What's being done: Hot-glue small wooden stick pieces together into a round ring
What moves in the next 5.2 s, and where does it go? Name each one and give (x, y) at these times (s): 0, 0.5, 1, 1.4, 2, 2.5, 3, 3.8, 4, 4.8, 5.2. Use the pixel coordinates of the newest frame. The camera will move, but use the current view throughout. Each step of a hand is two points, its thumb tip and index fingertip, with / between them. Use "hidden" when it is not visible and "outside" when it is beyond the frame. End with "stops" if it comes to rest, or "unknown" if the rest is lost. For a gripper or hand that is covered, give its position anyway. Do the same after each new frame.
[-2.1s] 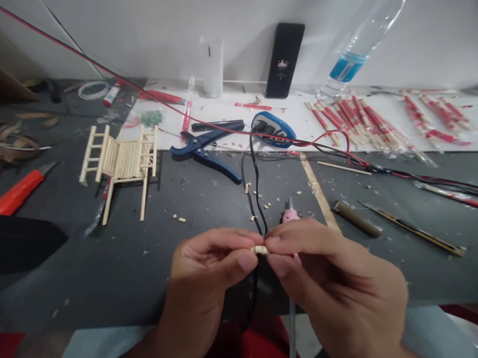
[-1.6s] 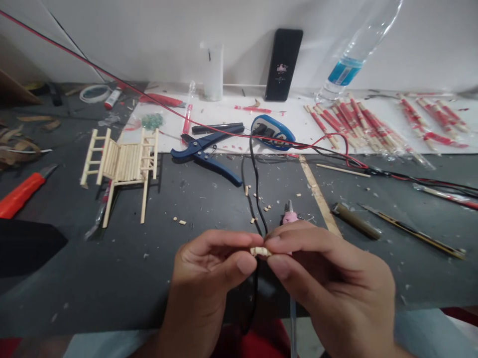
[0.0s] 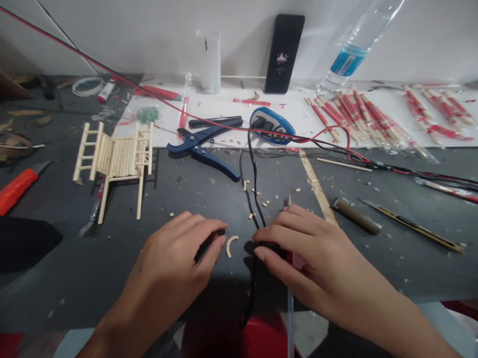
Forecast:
curved segment of glued wooden pieces: (229, 244) (233, 239) (232, 239) (232, 239) (232, 240) (232, 240) (245, 238) (273, 268) (268, 267) (274, 271) (273, 270)
left hand: (223, 236)/(228, 234) (223, 278)/(233, 249) (221, 275)/(233, 250) (218, 271)/(234, 253) (219, 271)/(233, 248) (228, 242)/(227, 243) (233, 235)/(240, 240) (256, 260)/(268, 273) (255, 261)/(266, 261) (274, 272)/(273, 270) (274, 267)/(271, 269)
right hand: (259, 245)/(252, 254) (260, 262)/(250, 263) (248, 258)/(243, 266) (250, 256)/(245, 270) (269, 234)/(256, 229) (284, 225)/(278, 228) (282, 234)/(272, 232) (277, 276)/(269, 257) (284, 270)/(276, 259) (281, 266)/(273, 283) (282, 266)/(275, 281)

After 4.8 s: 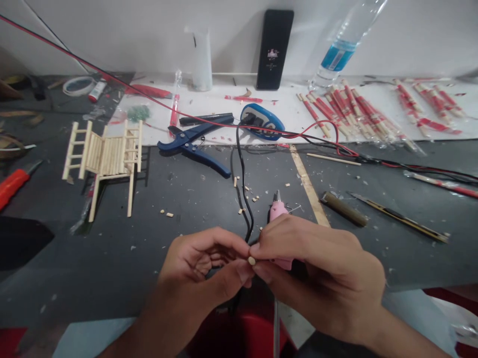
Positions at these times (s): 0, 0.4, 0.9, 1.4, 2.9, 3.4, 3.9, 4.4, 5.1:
curved segment of glued wooden pieces: (252, 262) (252, 261) (252, 265) (254, 271) (246, 274) (248, 268) (253, 270) stops
left hand: (254, 262)/(252, 261) (253, 258)/(251, 260) (261, 270)/(252, 268) (260, 275)/(254, 271) (249, 275)/(239, 275) (254, 269)/(247, 263) (257, 282)/(253, 274) (266, 301)/(244, 254) (243, 269)/(251, 277)
right hand: (259, 256)/(246, 271) (262, 257)/(250, 270) (267, 261)/(254, 272) (268, 260)/(255, 280) (298, 263)/(312, 290) (263, 276)/(258, 285) (259, 266)/(257, 286) (253, 273)/(255, 268) (248, 272)/(247, 272)

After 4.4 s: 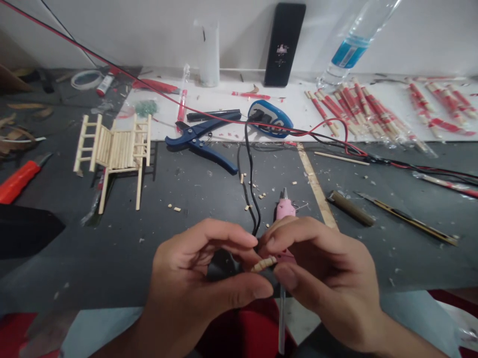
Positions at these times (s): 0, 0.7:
left hand: (277, 292)/(256, 246) (252, 262)/(263, 268)
right hand: (264, 265)/(268, 259) (258, 264)/(260, 264)

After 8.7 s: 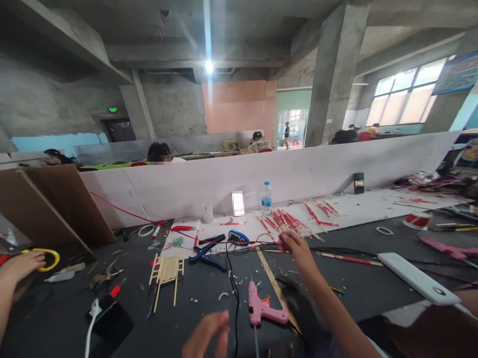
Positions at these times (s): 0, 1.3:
left hand: (223, 308)/(220, 294) (229, 288)/(232, 290)
right hand: (276, 236)/(277, 232) (271, 272)/(269, 278)

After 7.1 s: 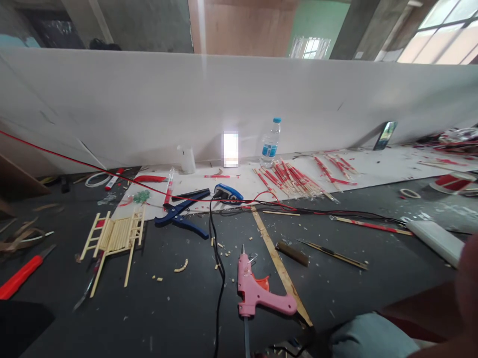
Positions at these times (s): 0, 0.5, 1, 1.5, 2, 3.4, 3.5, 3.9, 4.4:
pink hot glue gun: (254, 292) (254, 292) (254, 292) (254, 292) (254, 292) (258, 287) (258, 286) (270, 286) (313, 283)

